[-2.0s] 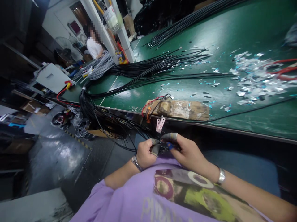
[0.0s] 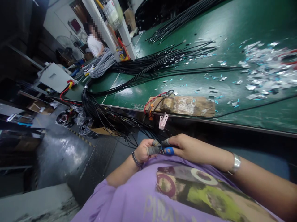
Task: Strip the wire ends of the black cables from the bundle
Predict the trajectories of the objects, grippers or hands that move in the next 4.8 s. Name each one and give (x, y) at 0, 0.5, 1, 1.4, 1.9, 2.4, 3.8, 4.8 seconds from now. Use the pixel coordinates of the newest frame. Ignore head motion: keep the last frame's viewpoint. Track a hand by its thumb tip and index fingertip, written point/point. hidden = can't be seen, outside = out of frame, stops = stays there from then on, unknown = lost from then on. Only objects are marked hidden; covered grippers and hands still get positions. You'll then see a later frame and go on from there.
black cable: (161, 148) (162, 146) (161, 147) (162, 146) (162, 145) (162, 147) (165, 141) (169, 139)
left hand: (160, 149)/(158, 151) (161, 148)/(157, 149) (161, 148)/(159, 150) (160, 145)/(157, 147) (161, 147)/(160, 149) (165, 152)/(161, 154) (166, 145)/(163, 146) (171, 140)/(165, 143)
right hand: (163, 149)/(170, 156) (169, 146)/(169, 150) (168, 149)/(170, 154) (171, 148)/(170, 152) (165, 147)/(165, 145) (161, 143)/(166, 144) (165, 140)/(169, 137) (176, 138)/(174, 136)

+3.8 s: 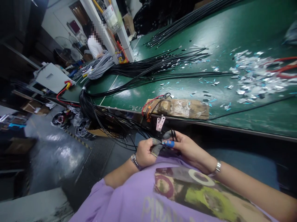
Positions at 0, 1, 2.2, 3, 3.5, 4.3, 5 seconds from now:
black cable: (162, 142) (166, 140) (169, 147) (170, 142) (168, 142) (167, 143) (167, 144)
small black snips: (174, 135) hidden (180, 137) (184, 133) hidden hidden hidden
left hand: (163, 146)/(161, 148) (168, 142)/(162, 145) (169, 149)/(166, 156) (174, 144)/(165, 147) (170, 143)/(164, 147) (167, 146)/(165, 148) (161, 150)/(164, 149)
right hand: (162, 142)/(166, 139) (172, 140)/(171, 137) (171, 147)/(171, 144) (170, 141)/(170, 137) (173, 143)/(171, 141) (169, 142)/(165, 133) (177, 146)/(172, 147)

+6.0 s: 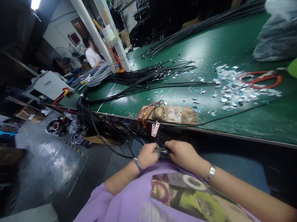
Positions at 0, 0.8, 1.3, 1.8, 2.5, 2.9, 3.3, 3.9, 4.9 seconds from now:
small black snips: hidden (177, 144) (174, 146) (174, 145) (176, 144) (175, 145) (177, 150) (182, 143) (175, 145)
left hand: (161, 151)/(158, 154) (164, 150)/(158, 153) (163, 149)/(157, 153) (164, 153)/(159, 157) (163, 151)/(158, 155) (166, 150)/(158, 154) (170, 160)/(160, 161) (163, 150)/(155, 155) (169, 153)/(158, 156)
right hand: (168, 152)/(169, 153) (163, 149)/(170, 152) (164, 149)/(167, 153) (167, 154)/(171, 155) (167, 152)/(171, 154) (166, 150)/(173, 154) (167, 158)/(173, 161) (168, 146)/(168, 147) (163, 147)/(167, 151)

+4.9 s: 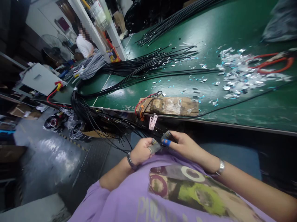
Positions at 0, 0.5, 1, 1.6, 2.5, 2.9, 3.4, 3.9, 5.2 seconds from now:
left hand: (166, 146)/(156, 149) (164, 144)/(157, 148) (162, 143)/(156, 148) (162, 143)/(155, 148) (163, 143)/(155, 147) (163, 144)/(155, 147) (167, 148)/(156, 150) (167, 149)/(157, 151) (160, 140)/(153, 147)
right hand: (161, 140)/(165, 144) (163, 139)/(165, 142) (163, 140)/(163, 137) (166, 146)/(159, 148) (162, 139)/(164, 142) (161, 141)/(164, 142) (161, 141)/(164, 145) (161, 139)/(167, 143) (173, 145)/(159, 140)

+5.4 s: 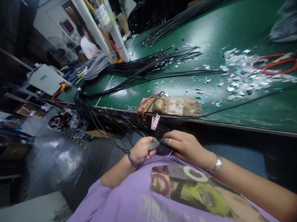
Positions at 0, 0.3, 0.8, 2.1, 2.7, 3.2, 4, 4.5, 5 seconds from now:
black cable: (160, 144) (161, 144) (158, 146) (154, 141) (149, 134) (151, 134) (141, 135) (143, 136) hidden
small black snips: hidden hidden hidden (164, 132) (163, 127) (163, 125) (166, 131) (174, 133) (202, 101)
left hand: (162, 141)/(156, 147) (155, 146)/(158, 144) (155, 146)/(153, 149) (154, 143)/(152, 145) (147, 132)/(148, 137) (150, 132)/(149, 138) (140, 135)/(138, 141) (144, 136)/(144, 137) (124, 104)/(124, 100)
right hand: (172, 145)/(162, 145) (165, 141)/(168, 144) (169, 147)/(157, 142) (151, 139)/(159, 140) (154, 116)/(155, 127) (153, 116)/(158, 127) (158, 126)/(158, 135) (161, 133)/(164, 139) (188, 100)/(196, 110)

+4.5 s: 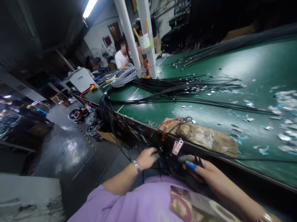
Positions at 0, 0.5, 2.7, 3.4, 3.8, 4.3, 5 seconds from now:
small black snips: (198, 164) (243, 140) (253, 140) (189, 169) (193, 174) (196, 171) hidden
black cable: hidden hidden (140, 166) (172, 166) (173, 171) (173, 168) (179, 170)
left hand: (159, 154)/(158, 155) (145, 116)/(146, 112) (158, 166)/(159, 184) (179, 171)/(171, 176) (179, 163)/(172, 169) (179, 170)/(174, 174) (180, 181)/(180, 185)
right hand: (183, 159)/(183, 166) (224, 134)/(232, 148) (230, 142)/(224, 138) (173, 166)/(177, 169) (175, 175)/(179, 178) (194, 171)/(186, 164) (189, 179)/(191, 181)

